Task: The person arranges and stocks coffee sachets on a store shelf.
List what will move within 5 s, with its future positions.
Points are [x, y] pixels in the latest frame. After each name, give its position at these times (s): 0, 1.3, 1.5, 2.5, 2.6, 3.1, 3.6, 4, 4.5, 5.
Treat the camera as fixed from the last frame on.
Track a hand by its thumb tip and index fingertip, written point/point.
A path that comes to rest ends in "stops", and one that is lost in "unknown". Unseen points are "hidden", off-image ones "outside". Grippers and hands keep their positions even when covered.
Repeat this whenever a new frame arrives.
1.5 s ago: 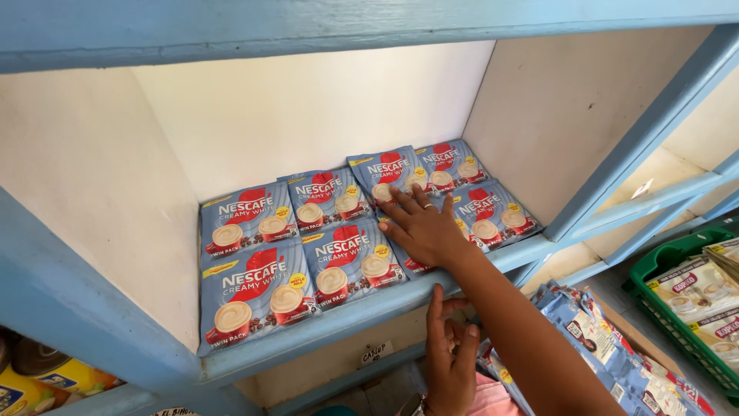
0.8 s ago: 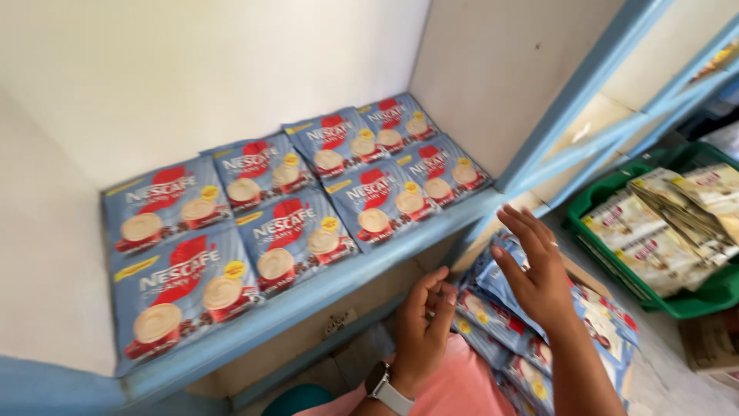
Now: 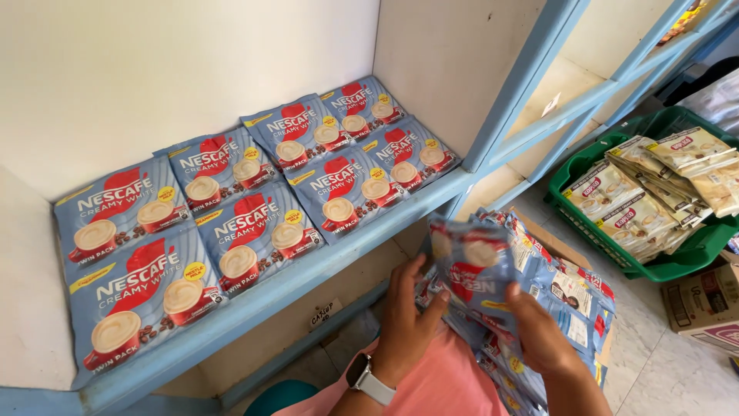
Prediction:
blue Nescafe two-sachet strip: [485, 283] [353, 296] [302, 276] [231, 237] [226, 229] [219, 209] [222, 213] [230, 203] stops
blue Nescafe two-sachet strip: [543, 291] [543, 291] [543, 291] [543, 291] [543, 291] [543, 291] [543, 291] [543, 291] [543, 291] [524, 297]
left hand: [446, 295]/[429, 263] [166, 314]/[220, 260] [158, 334]/[167, 267] [259, 325]/[258, 283] [251, 321]/[239, 279] [250, 312]/[223, 282] [252, 311]/[224, 280] [255, 306]/[221, 277] [291, 318]/[251, 277] [429, 348]/[427, 321]
right hand: [509, 288]/[482, 288] [469, 283]/[437, 272] [410, 295]/[377, 278] [300, 342]/[268, 312] [288, 338]/[258, 296] [253, 344]/[238, 278] [226, 266]/[222, 222] [225, 258]/[224, 212] [346, 284]/[337, 253] [474, 302]/[467, 271]

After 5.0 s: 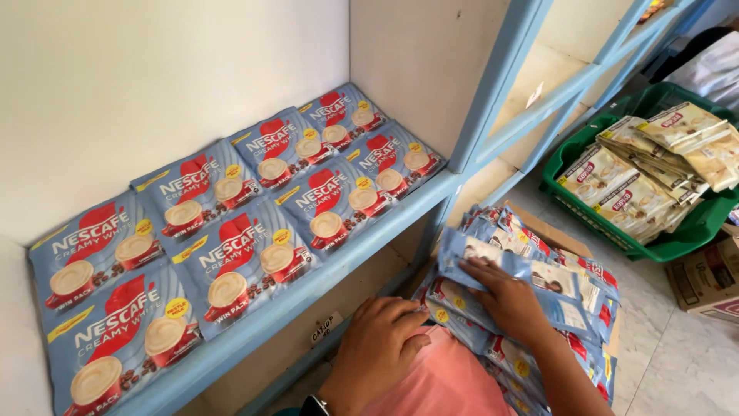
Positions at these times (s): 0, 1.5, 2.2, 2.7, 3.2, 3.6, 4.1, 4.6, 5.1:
blue Nescafe two-sachet strip: [522, 281] [343, 357] [132, 328] [108, 324] [84, 309] [71, 284] [74, 290] [100, 276] [100, 276]
blue Nescafe two-sachet strip: hidden [507, 283] [507, 283] [507, 283] [507, 283] [507, 283] [507, 283] [507, 283] [524, 276]
left hand: [427, 342]/[423, 315] [171, 367]/[207, 332] [257, 378]/[207, 333] [192, 398]/[189, 348] [249, 363]/[181, 328] [232, 333]/[157, 307] [206, 309]/[139, 285] [206, 308]/[162, 273] [198, 308]/[170, 283]
right hand: [472, 290]/[463, 259] [440, 315]/[410, 291] [274, 366]/[255, 315] [281, 383]/[258, 359] [229, 326]/[208, 271] [230, 326]/[210, 274] [229, 328]/[209, 272] [345, 324]/[332, 289] [467, 273]/[481, 245]

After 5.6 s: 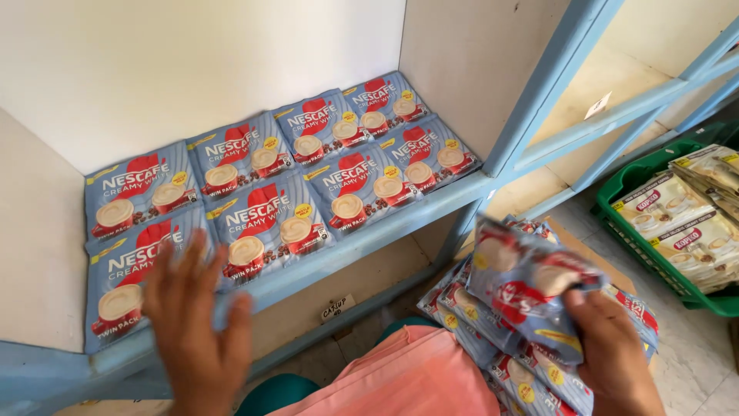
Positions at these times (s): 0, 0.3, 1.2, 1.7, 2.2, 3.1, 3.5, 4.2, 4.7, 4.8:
blue Nescafe two-sachet strip: [537, 289] [534, 308] [483, 336] [438, 187] [431, 167] [412, 143] [404, 130] [400, 128] [406, 132] [405, 131]
left hand: [252, 295]/[232, 253] [417, 371]/[391, 305] [389, 296]/[394, 264] [386, 191]/[364, 161] [411, 205]/[398, 173] [411, 205]/[390, 173] [411, 207]/[393, 173] [418, 220]/[392, 175] [419, 225]/[395, 177] [421, 229]/[401, 176]
right hand: [575, 295]/[553, 287] [654, 285]/[611, 248] unknown

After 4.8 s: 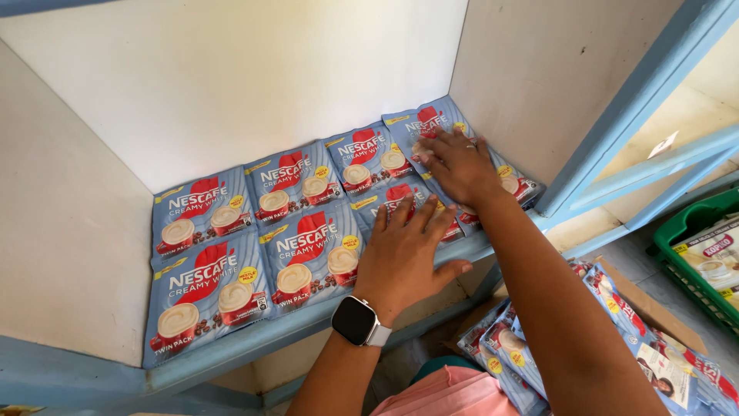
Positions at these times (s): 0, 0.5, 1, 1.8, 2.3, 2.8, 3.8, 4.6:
blue Nescafe two-sachet strip: [612, 350] [612, 350] [612, 350] [580, 340] [610, 353] [578, 386] [419, 227] [385, 212]
left hand: [467, 264]/[446, 207] [466, 273]/[459, 225] [472, 284]/[468, 236] [505, 333]/[501, 301] [489, 395]/[506, 368] [416, 353]/[444, 335] [439, 336]/[435, 286] [397, 305]/[392, 268]
right hand: [425, 158]/[423, 139] [454, 178]/[450, 161] [555, 305]/[558, 281] [626, 367]/[587, 354] outside/[719, 303] outside/[669, 364] [476, 317]/[455, 309] [420, 294]/[398, 245]

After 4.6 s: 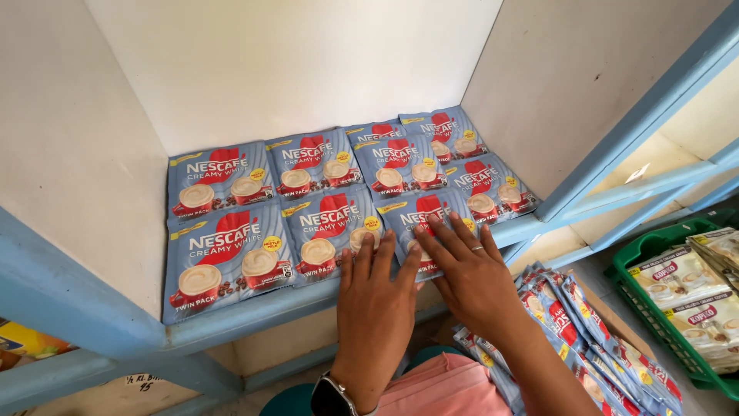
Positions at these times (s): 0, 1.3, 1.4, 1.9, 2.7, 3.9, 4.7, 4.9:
blue Nescafe two-sachet strip: [413, 194] [396, 169] [395, 167] [400, 171] [416, 177] stops
blue Nescafe two-sachet strip: [563, 361] [563, 361] [563, 361] [563, 361] [563, 361] [570, 368] [416, 325] [381, 323]
left hand: [415, 280]/[415, 246] [421, 286]/[409, 246] [422, 285]/[409, 245] [420, 289]/[410, 247] [521, 354]/[524, 345] [457, 298]/[463, 312] [361, 335]/[352, 273] [319, 328]/[301, 273]
right hand: [432, 276]/[419, 228] [370, 177]/[363, 151] [370, 177]/[363, 150] [384, 203]/[383, 177] [573, 311]/[580, 282] [592, 387]/[577, 361] [517, 384]/[467, 354] [445, 410]/[418, 361]

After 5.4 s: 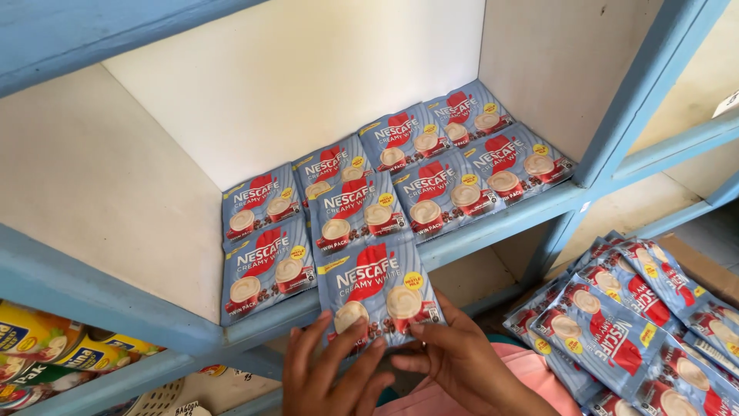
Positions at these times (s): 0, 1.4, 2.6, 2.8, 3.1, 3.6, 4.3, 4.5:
blue Nescafe two-sachet strip: [365, 242] [349, 199] [353, 188] [347, 191] [349, 190] [349, 192] [351, 199] [351, 199]
left hand: [388, 378]/[374, 342] [378, 321]/[359, 290] [363, 218]/[358, 191] [382, 191]/[368, 165] [389, 189]/[369, 163] [382, 179]/[363, 154] [583, 382]/[601, 355] [596, 388]/[604, 354]
right hand: [416, 324]/[402, 285] [380, 330]/[376, 285] [379, 320]/[375, 268] [379, 320]/[374, 269] [380, 322]/[374, 269] [384, 346]/[377, 291] [613, 407]/[635, 351] [640, 405]/[633, 371]

